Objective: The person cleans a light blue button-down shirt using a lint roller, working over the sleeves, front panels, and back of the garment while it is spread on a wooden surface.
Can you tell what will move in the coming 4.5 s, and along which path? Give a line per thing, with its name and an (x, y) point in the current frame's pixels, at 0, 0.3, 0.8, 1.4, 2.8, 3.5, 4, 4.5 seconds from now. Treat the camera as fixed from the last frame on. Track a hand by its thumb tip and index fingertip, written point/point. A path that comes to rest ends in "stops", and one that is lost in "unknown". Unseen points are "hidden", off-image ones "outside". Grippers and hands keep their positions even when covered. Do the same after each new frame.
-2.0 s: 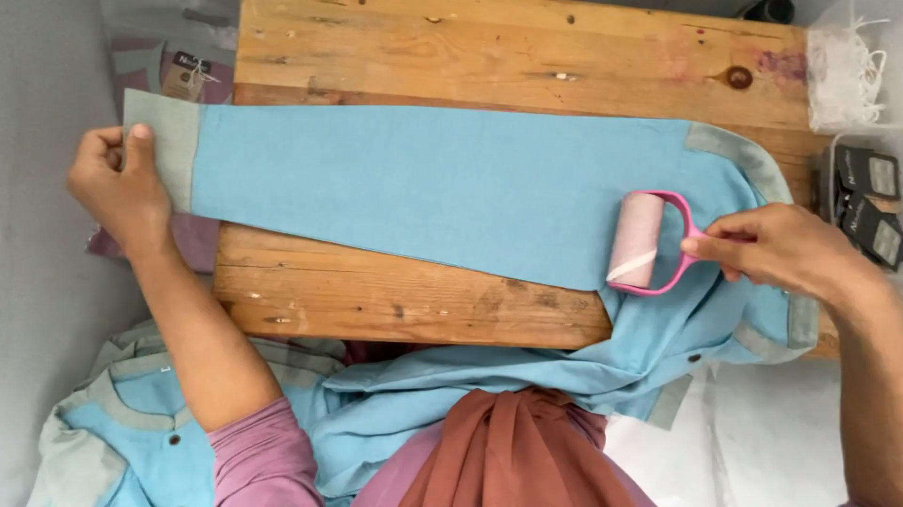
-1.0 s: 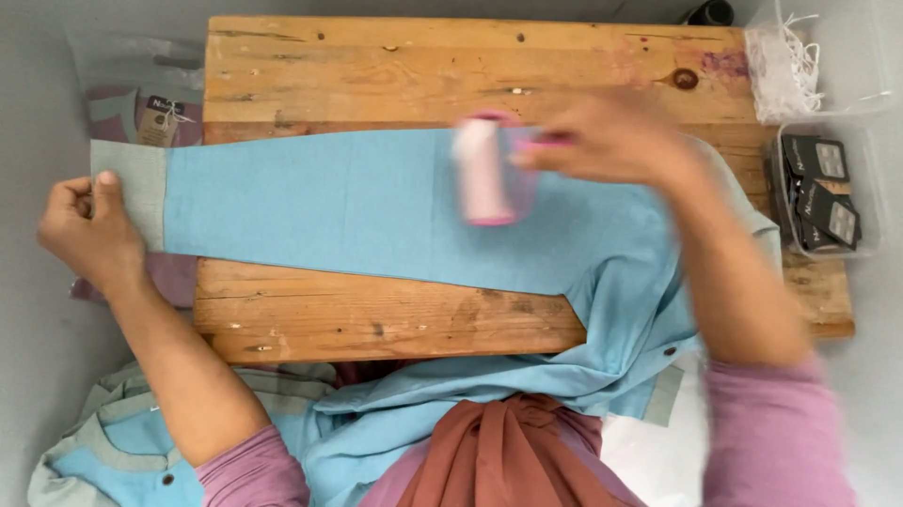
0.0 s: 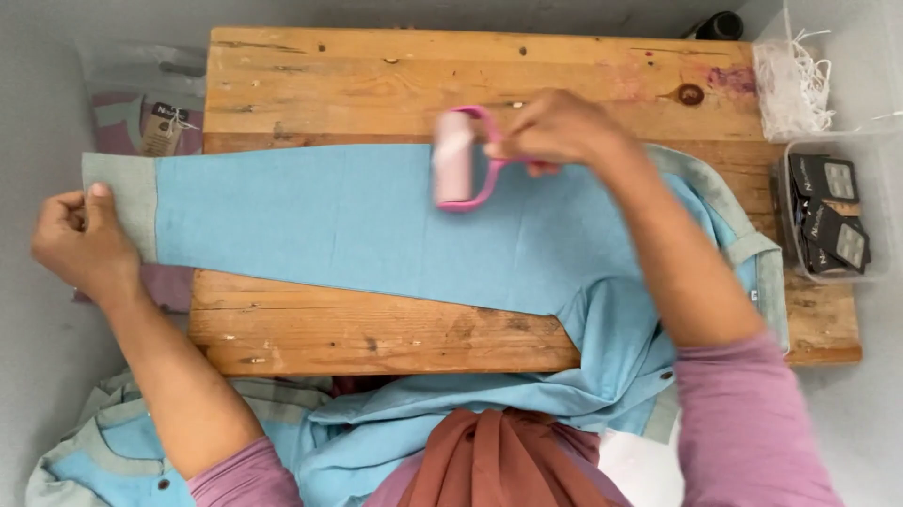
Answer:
pink lint roller: (464, 159) (536, 166) (296, 195) (605, 220) (867, 237) (880, 214) stops
light blue button-down shirt with grey trim: (533, 256) (533, 255) (563, 230) (535, 256) (467, 289) (477, 281) (443, 385) (494, 221)
left hand: (97, 185)/(96, 202) (94, 188)/(96, 202) (109, 181)/(110, 198) (99, 172)/(100, 201) (83, 172)/(60, 163) (439, 187)/(435, 184) (94, 270)/(97, 279) (112, 30)/(115, 63)
right hand: (487, 152)/(503, 165) (571, 159)/(580, 178) (315, 187)/(362, 193) (639, 213)/(686, 246) (851, 277)/(890, 267) (658, 353)/(694, 324) (696, 350)/(689, 347) unknown

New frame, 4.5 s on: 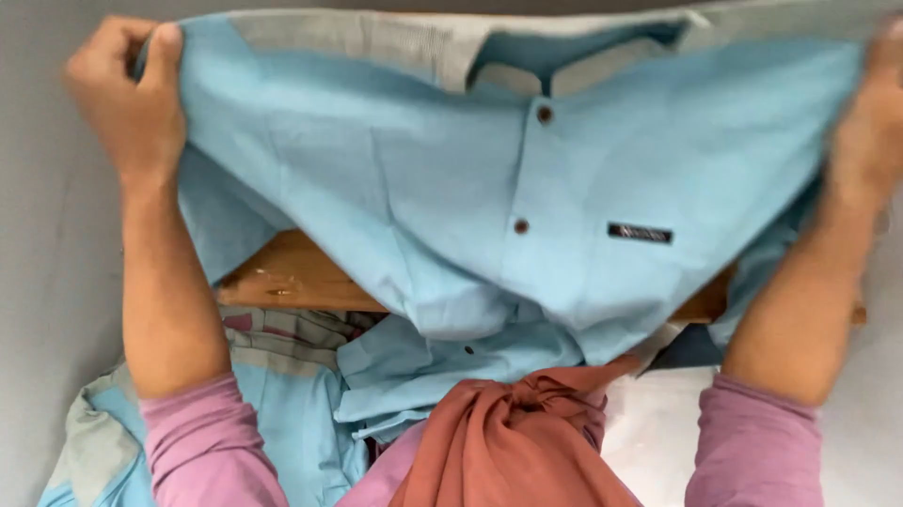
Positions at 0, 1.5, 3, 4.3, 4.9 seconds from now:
pink lint roller: (831, 182) (831, 182) (831, 182) (368, 111) (462, 200)
light blue button-down shirt with grey trim: (494, 211) (488, 220) (489, 251) (490, 268) (501, 264)
left hand: (169, 26)/(169, 54) (419, 340)/(406, 328) (318, 315)/(311, 293) (319, 117)/(301, 121) (319, 113)/(302, 119)

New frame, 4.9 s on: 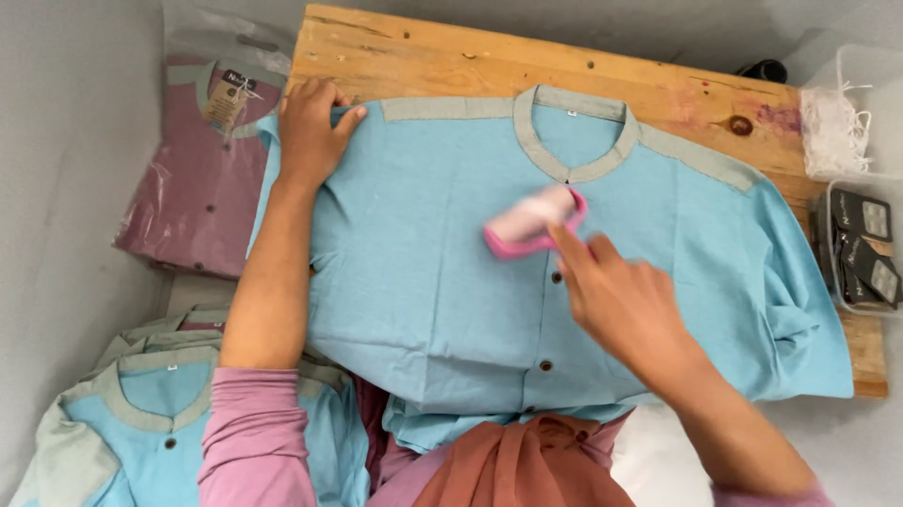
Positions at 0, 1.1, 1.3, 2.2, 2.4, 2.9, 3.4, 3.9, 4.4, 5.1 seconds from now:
pink lint roller: (536, 225) (405, 114) (460, 179) (479, 269) (519, 300) (373, 289) (413, 285) (519, 299) (382, 119) (426, 99)
light blue button-down shirt with grey trim: (529, 282) (513, 285) (512, 284) (519, 304) (520, 236) (528, 254) (532, 235) (518, 239) (509, 291) (518, 282)
left hand: (361, 108)/(343, 112) (351, 112)/(334, 112) (351, 110)/(335, 114) (349, 118)/(334, 117) (351, 117)/(332, 116) (353, 114)/(333, 114) (352, 114)/(333, 114) (341, 106)/(327, 112) (329, 81)/(329, 103) (353, 95)/(339, 108)
right hand: (563, 262)/(556, 223) (433, 154)/(424, 118) (490, 227)/(478, 182) (528, 294)/(495, 267) (569, 320)/(537, 296) (415, 307)/(385, 287) (445, 301)/(418, 284) (560, 319)/(523, 293) (416, 151)/(410, 118) (454, 130)/(451, 101)

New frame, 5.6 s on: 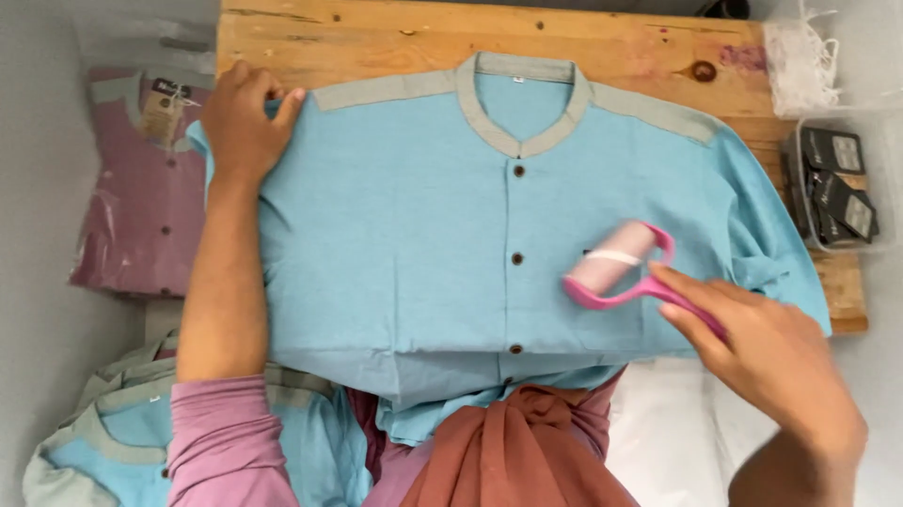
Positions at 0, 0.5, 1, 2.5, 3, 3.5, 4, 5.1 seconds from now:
pink lint roller: (624, 270) (589, 88) (712, 351) (716, 265) (686, 116) (617, 161) (642, 217) (726, 355)
left hand: (297, 87)/(273, 106) (303, 88)/(278, 107) (530, 73)/(529, 61) (311, 119)/(278, 114) (303, 113)/(284, 112) (296, 116)/(278, 117) stops
right hand: (660, 309)/(646, 269) (608, 128)/(614, 93) (747, 419)/(744, 359) (746, 312)/(736, 270) (712, 160)/(707, 126) (644, 203)/(635, 165) (679, 255)/(657, 212) (776, 410)/(752, 354)

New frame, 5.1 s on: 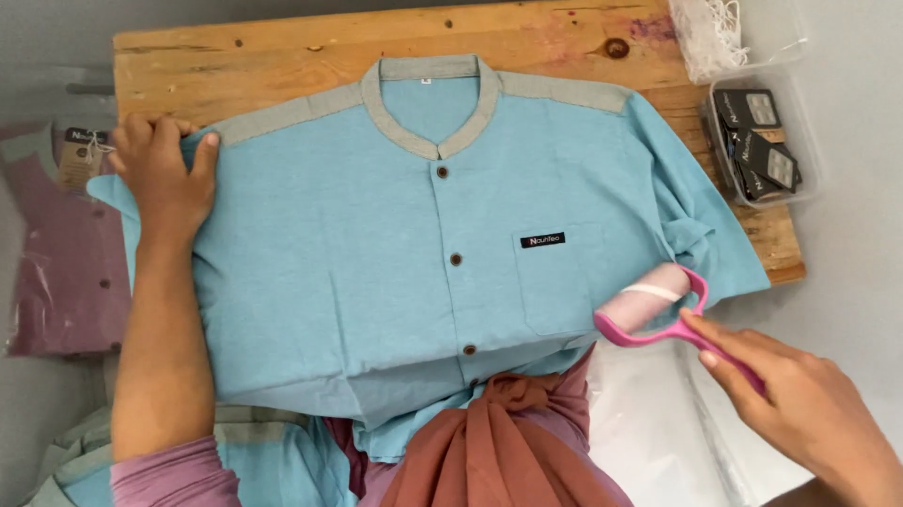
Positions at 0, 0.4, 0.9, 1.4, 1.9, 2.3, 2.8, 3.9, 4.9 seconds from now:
pink lint roller: (656, 310) (558, 78) (679, 235) (472, 220) (490, 285) (691, 265) (222, 355) (190, 351) (291, 343)
light blue button-down shirt with grey trim: (444, 261) (445, 255) (440, 256) (424, 258) (427, 248) (433, 253) (442, 253) (429, 238) (421, 239)
left hand: (211, 137)/(191, 139) (214, 134)/(195, 137) (206, 131)/(186, 137) (199, 127)/(180, 134) (197, 119)/(177, 125) (198, 125)/(178, 129) (214, 125)/(197, 133) (220, 389)/(221, 392) (190, 400)/(212, 415)
right hand: (704, 354)/(679, 305) (585, 111)/(575, 82) (729, 254)/(701, 222) (531, 234)/(508, 215) (562, 292)/(529, 274) (744, 275)/(716, 251) (276, 346)/(240, 342) (251, 341)/(227, 343) (347, 336)/(316, 337)

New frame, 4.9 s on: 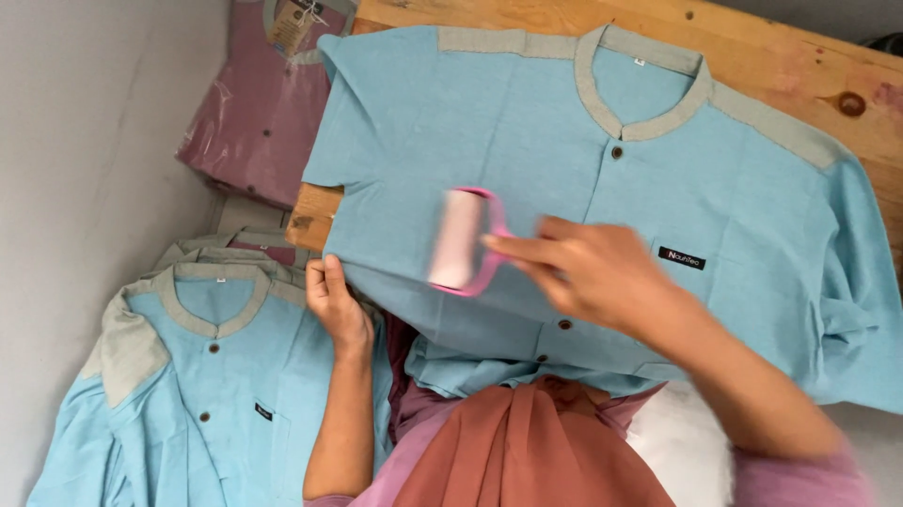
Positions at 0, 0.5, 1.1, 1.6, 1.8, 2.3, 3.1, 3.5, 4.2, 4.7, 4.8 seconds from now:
pink lint roller: (468, 242) (397, 214) (593, 216) (502, 56) (582, 178) (547, 28) (771, 196) (786, 200) (791, 99) (808, 368) (762, 306)
light blue button-down shirt with grey trim: (571, 211) (586, 222) (579, 264) (570, 246) (576, 244) (579, 234) stops
left hand: (325, 259)/(336, 280) (328, 261)/(333, 277) (365, 103)/(364, 101) (429, 3)/(429, 5) outside/(432, 6) (454, 20)/(430, 23) (453, 16)/(429, 25) (452, 14)/(430, 24) (447, 6)/(431, 14) stops
right hand: (523, 258)/(489, 248) (460, 254)/(423, 219) (632, 269)/(612, 223) (526, 116)/(528, 63) (616, 230)/(607, 178) (579, 73)/(566, 43) (786, 248)/(795, 201) (801, 259)/(811, 211) (796, 156)/(815, 114) (847, 445)/(857, 388) (792, 368)/(798, 317)

